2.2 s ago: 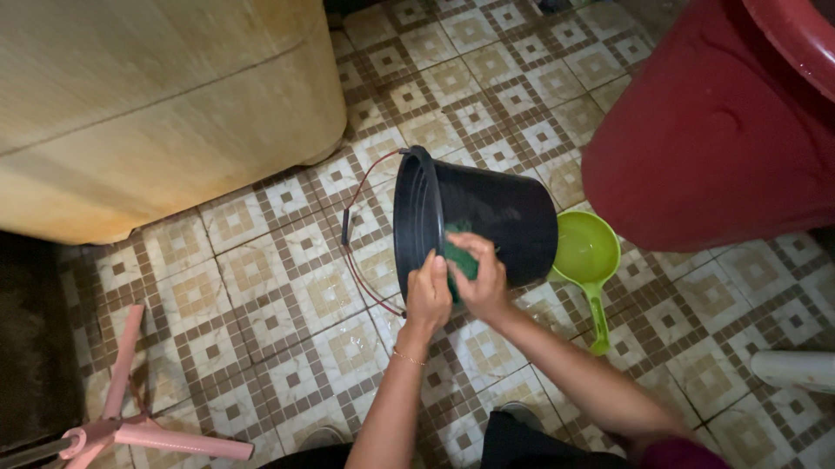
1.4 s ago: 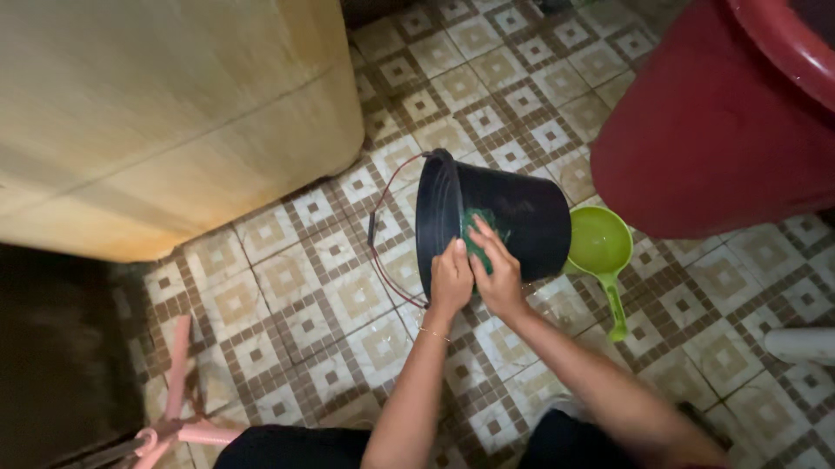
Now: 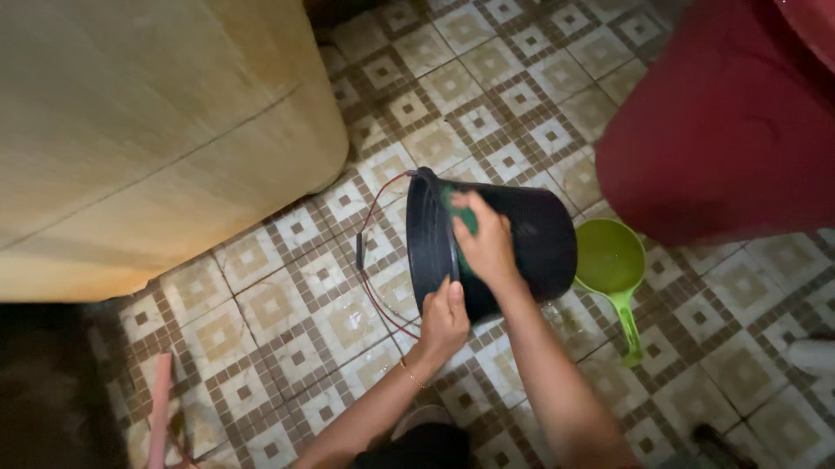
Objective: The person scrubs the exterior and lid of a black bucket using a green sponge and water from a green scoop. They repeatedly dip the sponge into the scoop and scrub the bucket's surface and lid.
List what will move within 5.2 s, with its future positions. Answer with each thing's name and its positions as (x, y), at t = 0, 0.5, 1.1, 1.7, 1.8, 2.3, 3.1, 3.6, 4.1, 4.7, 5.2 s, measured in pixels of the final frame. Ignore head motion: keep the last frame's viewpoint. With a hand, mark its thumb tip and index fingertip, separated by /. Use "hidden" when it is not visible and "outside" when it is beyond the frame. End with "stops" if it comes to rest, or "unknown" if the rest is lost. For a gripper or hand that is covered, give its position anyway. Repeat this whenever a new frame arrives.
green scouring sponge: (463, 214) (462, 242) (468, 270) (467, 263) (470, 269) (456, 224) (465, 244) (462, 229) (478, 275) (473, 259) (459, 220)
left hand: (458, 283)/(460, 283) (441, 252)/(442, 245) (439, 251)/(440, 244) (441, 247)/(445, 244) (442, 248)/(444, 245) (443, 245)/(440, 241) (440, 244)/(446, 248) (446, 242)/(450, 250) (444, 239)/(448, 250) (443, 236)/(443, 236) (445, 237)/(451, 245)
right hand: (461, 219)/(461, 201) (458, 250)/(459, 226) (462, 279)/(460, 264) (466, 280)/(463, 263) (468, 280)/(464, 264) (460, 230)/(452, 208) (466, 257)/(456, 233) (463, 231)/(458, 211) (475, 288)/(468, 264) (472, 274)/(464, 249) (463, 226)/(457, 204)

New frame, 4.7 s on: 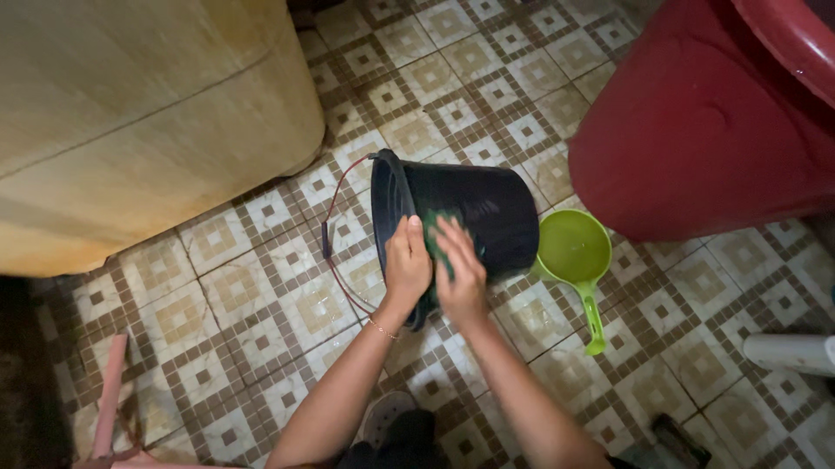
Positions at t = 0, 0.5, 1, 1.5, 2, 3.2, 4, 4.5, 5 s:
green scouring sponge: (442, 241) (430, 201) (449, 258) (447, 229) (441, 203) (457, 261) (461, 253) (458, 231) (460, 216)
left hand: (414, 218)/(416, 220) (415, 218)/(423, 228) (417, 217)/(420, 224) (417, 216)/(422, 229) (425, 223)/(423, 234) (422, 220)/(422, 236) (430, 267)/(421, 255) (430, 250)/(415, 244) (432, 245)/(428, 249)
right hand: (442, 257)/(434, 231) (434, 208)/(428, 185) (445, 266)/(441, 241) (449, 246)/(445, 219) (447, 208)/(443, 187) (456, 270)/(453, 244) (463, 263)/(460, 236) (460, 246)/(457, 219) (463, 222)/(458, 196)

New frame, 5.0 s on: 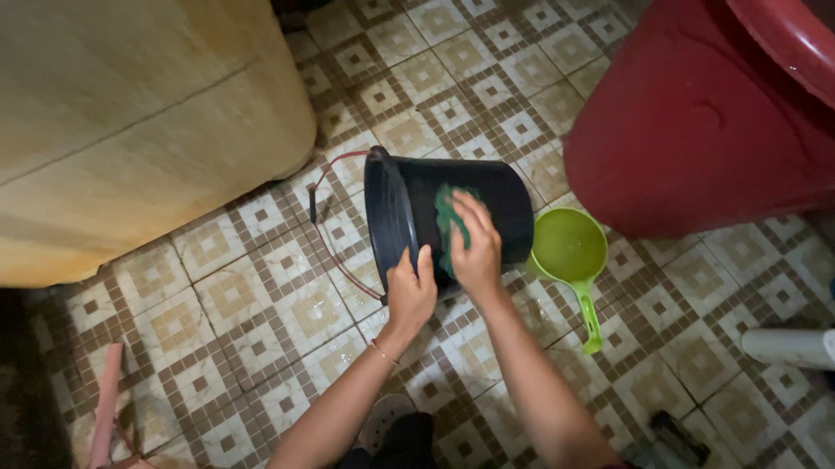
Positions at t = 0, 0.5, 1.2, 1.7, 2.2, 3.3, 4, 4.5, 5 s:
green scouring sponge: (454, 218) (458, 260) (460, 259) (451, 204) (461, 220) (464, 215) (473, 202) (475, 235) (468, 255)
left hand: (427, 248)/(423, 252) (427, 243)/(424, 251) (427, 239)/(422, 246) (427, 235)/(416, 240) (428, 238)/(420, 245) (427, 234)/(412, 234) (427, 235)/(420, 242) stops
right hand: (458, 223)/(452, 198) (460, 270)/(456, 245) (460, 273)/(455, 246) (456, 218)/(450, 190) (466, 225)/(462, 199) (466, 223)/(462, 197) (481, 209)/(478, 185) (479, 241)/(479, 214) (469, 264)/(471, 236)

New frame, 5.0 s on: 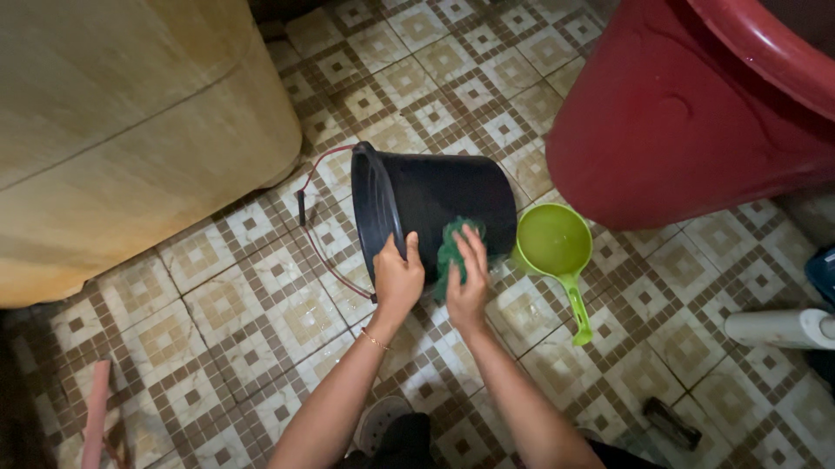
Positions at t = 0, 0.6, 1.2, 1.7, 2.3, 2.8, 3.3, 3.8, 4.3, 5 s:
black plastic bucket: (433, 219) (434, 217) (431, 216) (434, 218) (434, 219) (436, 216) (436, 222) (432, 222) (434, 222) (401, 179)
green scouring sponge: (455, 251) (474, 218) (491, 202) (494, 231) (493, 247) (496, 232) (506, 219) (492, 250) (467, 227) (556, 234)
left hand: (414, 232)/(407, 243) (413, 233)/(407, 242) (412, 233)/(404, 240) (411, 237)/(405, 237) (410, 254)/(404, 257) (408, 286)/(396, 264) (404, 244)/(408, 247) (404, 228)/(408, 239) (402, 222)/(407, 236) (296, 229)/(321, 214)
right hand: (457, 261)/(458, 233) (477, 224)/(479, 198) (498, 198)/(500, 178) (499, 228)/(504, 202) (500, 249)/(507, 220) (501, 234)/(503, 210) (509, 212)/(512, 191) (497, 249)/(505, 224) (470, 241)/(466, 209) (561, 222)/(560, 206)

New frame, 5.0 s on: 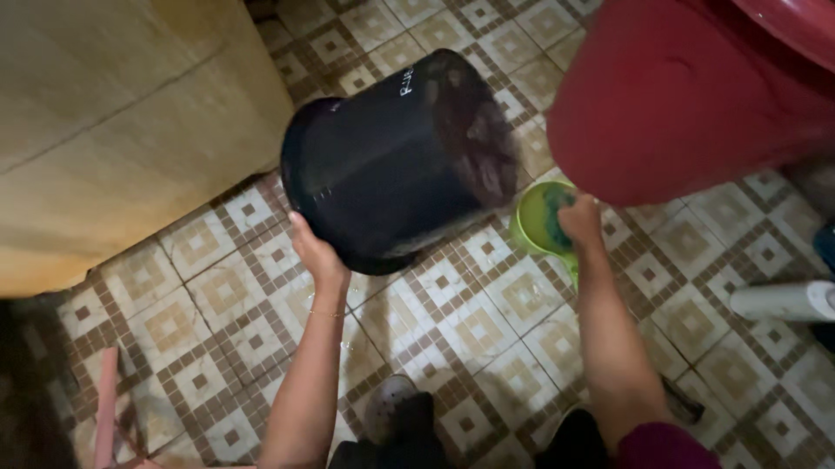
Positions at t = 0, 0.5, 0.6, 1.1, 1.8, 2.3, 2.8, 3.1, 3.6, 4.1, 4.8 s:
black plastic bucket: (398, 163) (389, 139) (378, 152) (404, 230) (429, 223) stops
green scouring sponge: (558, 216) (546, 223) (542, 224) (541, 227) (537, 231) (570, 232) (557, 207) (487, 219) (472, 235) (470, 262) (488, 244)
left hand: (291, 216)/(318, 200) (307, 217)/(333, 194) (308, 234)/(325, 218) (322, 276)/(343, 277) (369, 282)/(373, 302) (368, 282)/(351, 277) (388, 243)/(349, 207) (428, 259)/(362, 199) (458, 278)/(407, 199) (455, 284)/(406, 204) (453, 285)/(403, 205)
right hand: (564, 204)/(563, 188) (546, 204)/(552, 199) (541, 205)/(544, 198) (536, 207)/(539, 200) (517, 231)/(523, 210) (555, 219)/(574, 212) (559, 187)/(555, 180) (485, 218)/(486, 198) (472, 235)/(469, 217) (467, 269)/(459, 254) (492, 247)/(483, 241)

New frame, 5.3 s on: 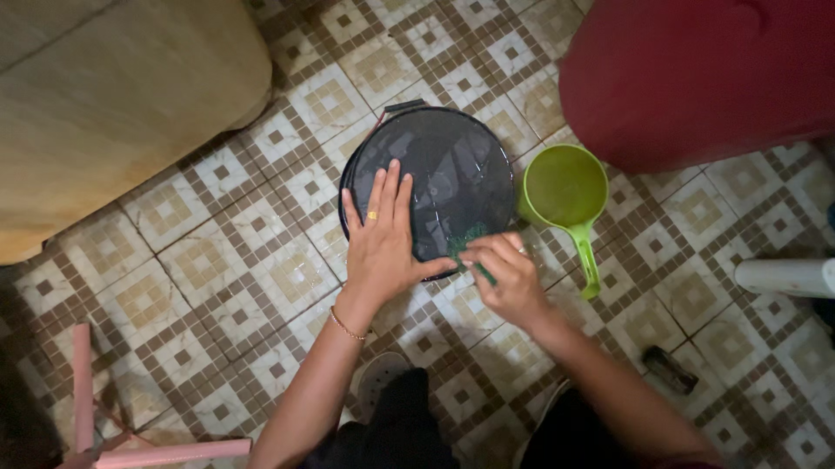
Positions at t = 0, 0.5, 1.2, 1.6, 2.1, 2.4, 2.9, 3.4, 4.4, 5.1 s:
green scouring sponge: (475, 251) (497, 220) (497, 220) (505, 195) (483, 241) (507, 185) (500, 205) (486, 235) (507, 176) (506, 195)
right hand: (479, 260)/(470, 259) (495, 219)/(493, 216) (498, 227)/(493, 226) (504, 196)/(499, 191) (485, 239)/(480, 235) (502, 182)/(500, 175) (498, 203)/(495, 198) (486, 235)/(484, 228) (509, 176)/(503, 166) (508, 197)/(507, 191)

